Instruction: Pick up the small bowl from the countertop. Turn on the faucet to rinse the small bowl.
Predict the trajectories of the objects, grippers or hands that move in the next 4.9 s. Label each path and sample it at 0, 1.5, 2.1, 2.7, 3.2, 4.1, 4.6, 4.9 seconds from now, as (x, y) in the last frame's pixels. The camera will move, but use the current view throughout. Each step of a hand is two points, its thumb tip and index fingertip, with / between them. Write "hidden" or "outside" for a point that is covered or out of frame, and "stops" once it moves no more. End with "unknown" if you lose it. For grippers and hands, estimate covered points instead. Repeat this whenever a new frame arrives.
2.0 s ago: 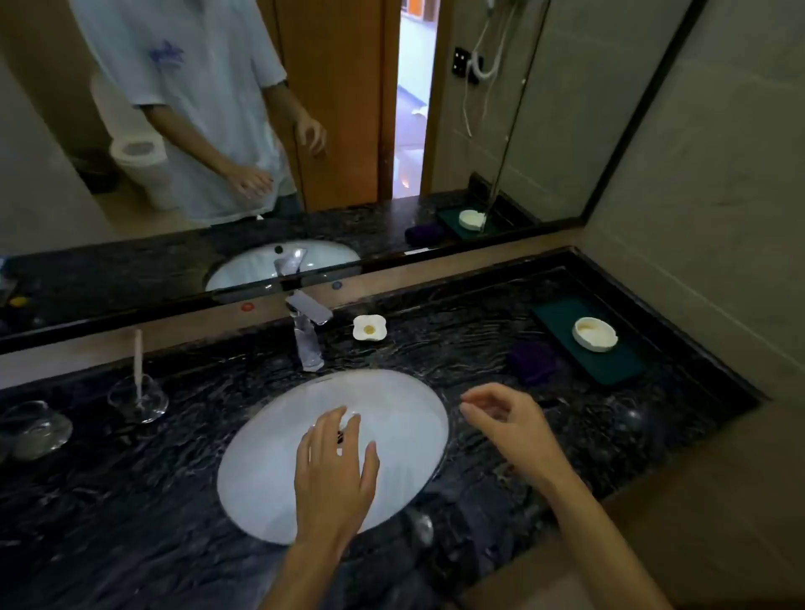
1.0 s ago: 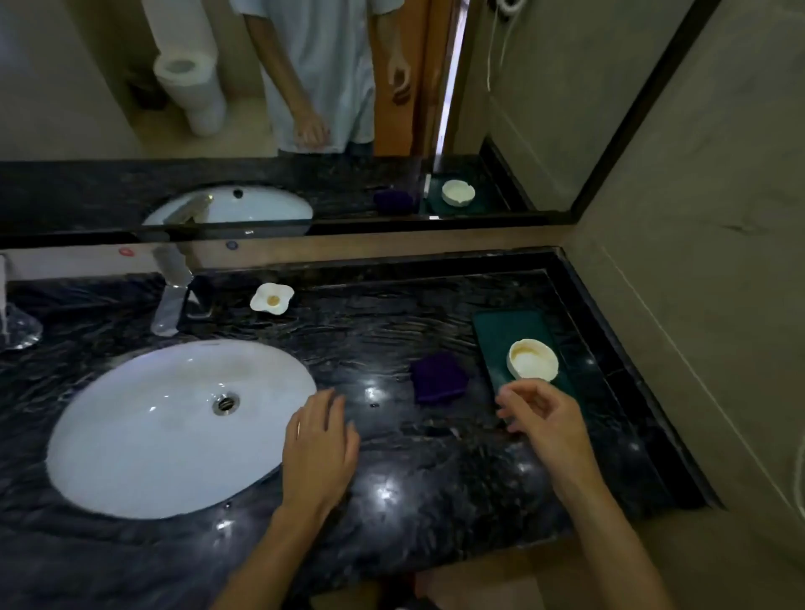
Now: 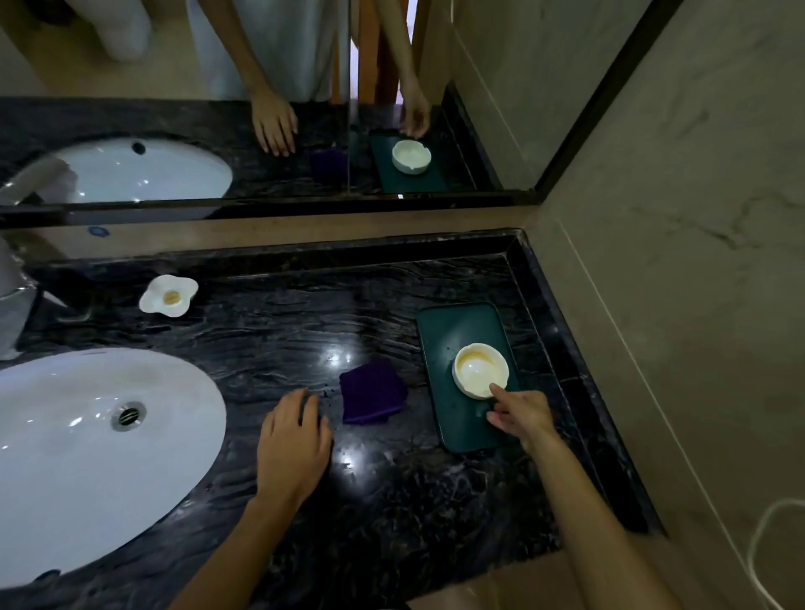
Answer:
small white bowl: (481, 371) (404, 392) (246, 462) (56, 470) (18, 438) (59, 384) stops
chrome faucet handle: (8, 267) (8, 267) (8, 267) (8, 267) (8, 267) outside (28, 255) (28, 255)
left hand: (321, 422)/(310, 410) (278, 433)/(271, 419) (164, 486)/(204, 491) outside outside outside/(27, 390) (6, 393)/(28, 383) (12, 395)/(30, 383)
right hand: (488, 388)/(493, 401) (425, 410)/(438, 406) (265, 476)/(284, 461) (51, 483)/(92, 469) (27, 393)/(41, 401) outside (52, 329)/(62, 334) (58, 366)/(44, 358)

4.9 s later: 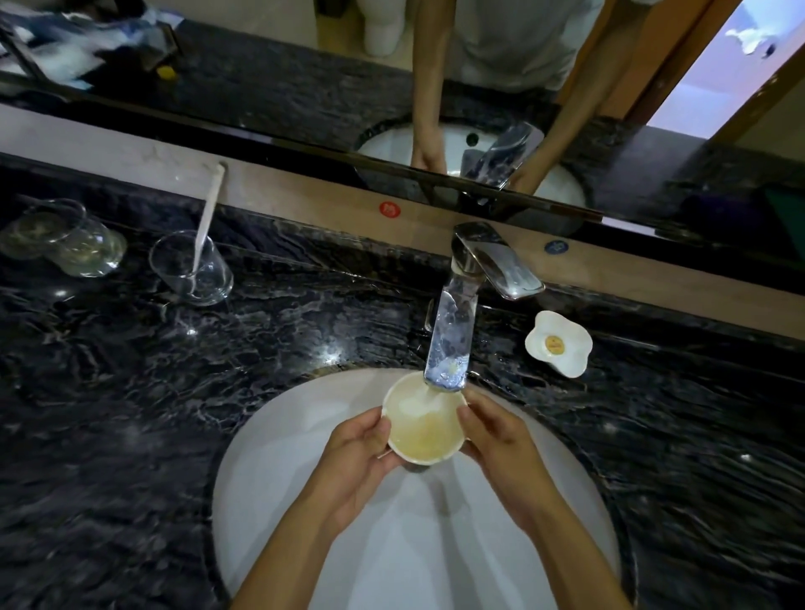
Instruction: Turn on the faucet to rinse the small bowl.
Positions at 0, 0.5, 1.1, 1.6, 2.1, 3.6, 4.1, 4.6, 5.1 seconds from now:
small white bowl: (425, 420) (412, 421) (420, 422) (411, 428) (412, 426) (413, 430) (425, 426) (422, 424) (417, 431)
left hand: (392, 420)/(415, 412) (380, 412)/(394, 400) (390, 409)/(405, 394) (380, 424)/(399, 417) (384, 419)/(396, 403) (389, 439)/(406, 414) (397, 420)/(400, 394) (398, 411)/(403, 396) (393, 433)/(402, 424)
right hand: (461, 408)/(444, 389) (441, 422)/(426, 404) (449, 425)/(430, 412) (437, 423)/(428, 414) (440, 428)/(437, 405) (436, 425)/(440, 397) (454, 428)/(452, 400) (451, 422)/(439, 408) (441, 419)/(442, 404)

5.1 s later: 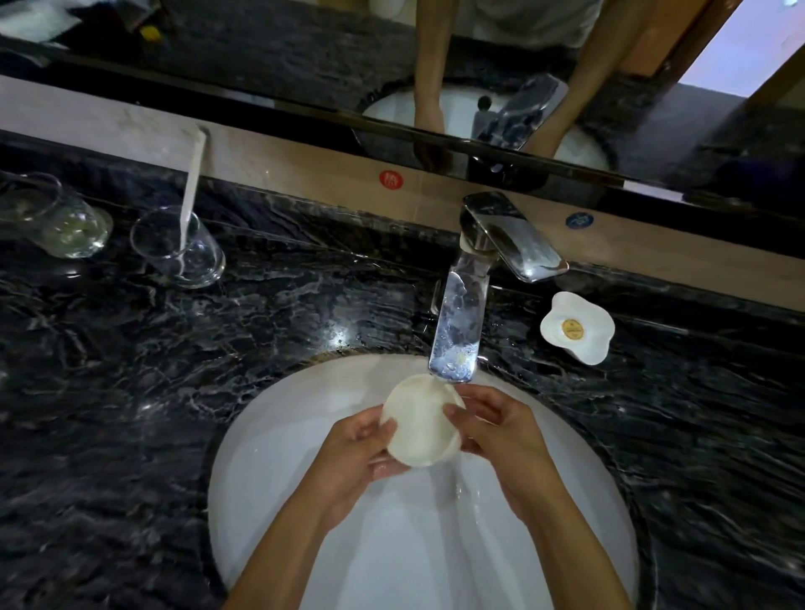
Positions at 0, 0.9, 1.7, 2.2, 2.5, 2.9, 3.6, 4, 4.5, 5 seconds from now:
left hand: (397, 423)/(406, 412) (387, 400)/(398, 383) (427, 380)/(430, 369) (439, 387)/(439, 359) (423, 378)/(436, 372) (434, 390)/(440, 376) (431, 389)/(438, 369) (441, 394)/(445, 373) (436, 400)/(437, 367) (430, 383)/(437, 371)
right hand: (448, 409)/(450, 392) (447, 422)/(446, 406) (437, 429)/(437, 420) (416, 430)/(427, 373) (415, 458)/(427, 383) (412, 448)/(427, 385) (412, 459)/(422, 389) (419, 448)/(436, 375) (419, 449)/(426, 383) (420, 460)/(436, 383)

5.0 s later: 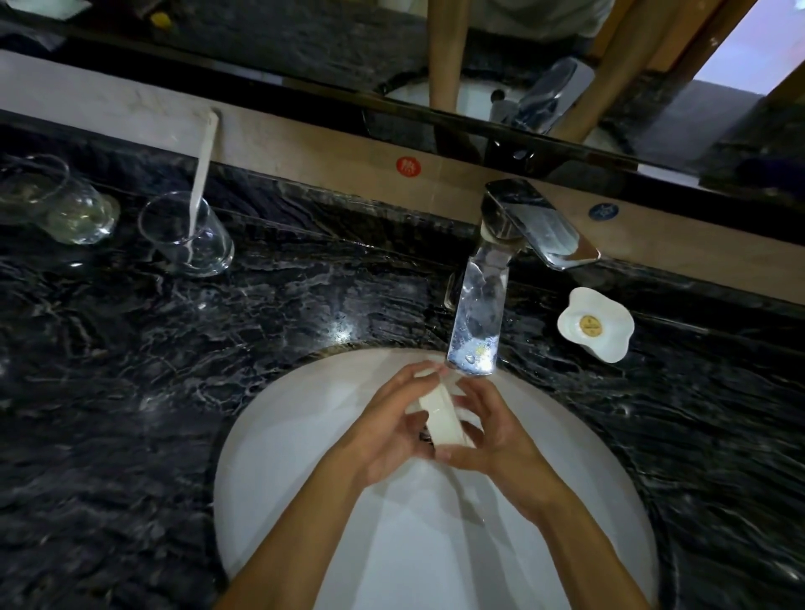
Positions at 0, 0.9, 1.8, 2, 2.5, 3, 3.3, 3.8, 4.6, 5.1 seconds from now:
small white bowl: (443, 415) (444, 397) (444, 413) (439, 417) (431, 420) (431, 420) (427, 419) (429, 418) (438, 420) (435, 429)
left hand: (444, 378)/(450, 366) (434, 376)/(440, 353) (413, 391)/(431, 374) (408, 405)/(427, 384) (408, 392)/(414, 370) (398, 403)/(411, 395) (395, 401)/(405, 383) (405, 397)/(414, 381) (412, 411)/(415, 390) (402, 426)/(414, 404)
right hand: (434, 457)/(449, 378) (453, 445)/(456, 395) (479, 407)/(462, 389) (475, 413)/(463, 394) (458, 427)/(438, 414) (465, 414)/(445, 411) (461, 419)/(445, 397) (460, 424)/(437, 421) (471, 421)/(451, 420) (579, 326)/(531, 343)

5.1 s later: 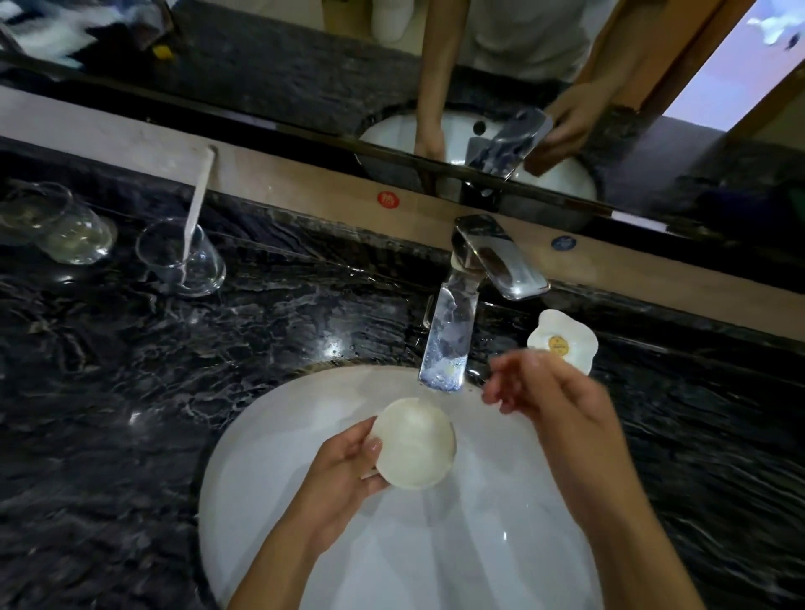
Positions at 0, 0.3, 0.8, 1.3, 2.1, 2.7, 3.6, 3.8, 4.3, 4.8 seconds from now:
small white bowl: (413, 443) (413, 440) (405, 444) (416, 476) (430, 500) (463, 499) (439, 534) (433, 539) outside outside
chrome faucet handle: (502, 257) (493, 254) (494, 271) stops
left hand: (381, 440)/(393, 419) (380, 438)/(393, 418) (372, 444)/(385, 425) (377, 469)/(388, 442) (374, 498)/(401, 464) (392, 499)/(410, 448) (378, 522)/(426, 500) (370, 539)/(404, 498) outside outside
right hand: (532, 349)/(491, 364) (538, 267)/(512, 321) (524, 311)/(507, 361) (447, 481)/(439, 471) (476, 533)/(465, 472) (520, 528)/(515, 478) (488, 550)/(474, 531) (484, 571)/(475, 529) outside outside

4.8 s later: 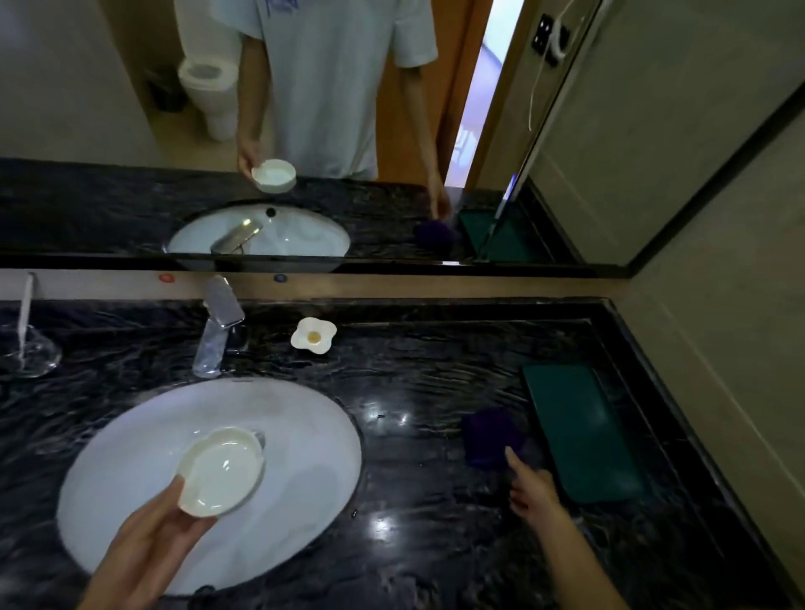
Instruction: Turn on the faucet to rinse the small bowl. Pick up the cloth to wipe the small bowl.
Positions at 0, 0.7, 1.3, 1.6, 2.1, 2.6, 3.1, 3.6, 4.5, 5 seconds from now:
small white bowl: (220, 472) (248, 477) (252, 482) (235, 491) (180, 527) (176, 521) (162, 524) (156, 529) (167, 515) (176, 506)
purple cloth: (492, 438) (487, 429) (444, 436) (340, 460) (180, 495) (177, 526) (190, 520) (156, 538) (181, 541) (178, 550)
left hand: (188, 475)/(229, 457) (212, 486)/(234, 475) (215, 489)/(237, 484) (201, 494)/(217, 499) (185, 508)/(209, 500) (159, 493)/(185, 508) (153, 491)/(178, 509) (151, 495)/(158, 516) (160, 489)/(165, 517) (172, 485)/(138, 523)
right hand: (500, 452)/(507, 476) (482, 424)/(501, 429) (444, 435)/(440, 412) (324, 462)/(327, 433) (185, 516)/(186, 488) (193, 537)/(169, 526) (238, 530)/(217, 515) (157, 556)/(152, 525) (187, 576)/(155, 527) (170, 575)/(168, 518)

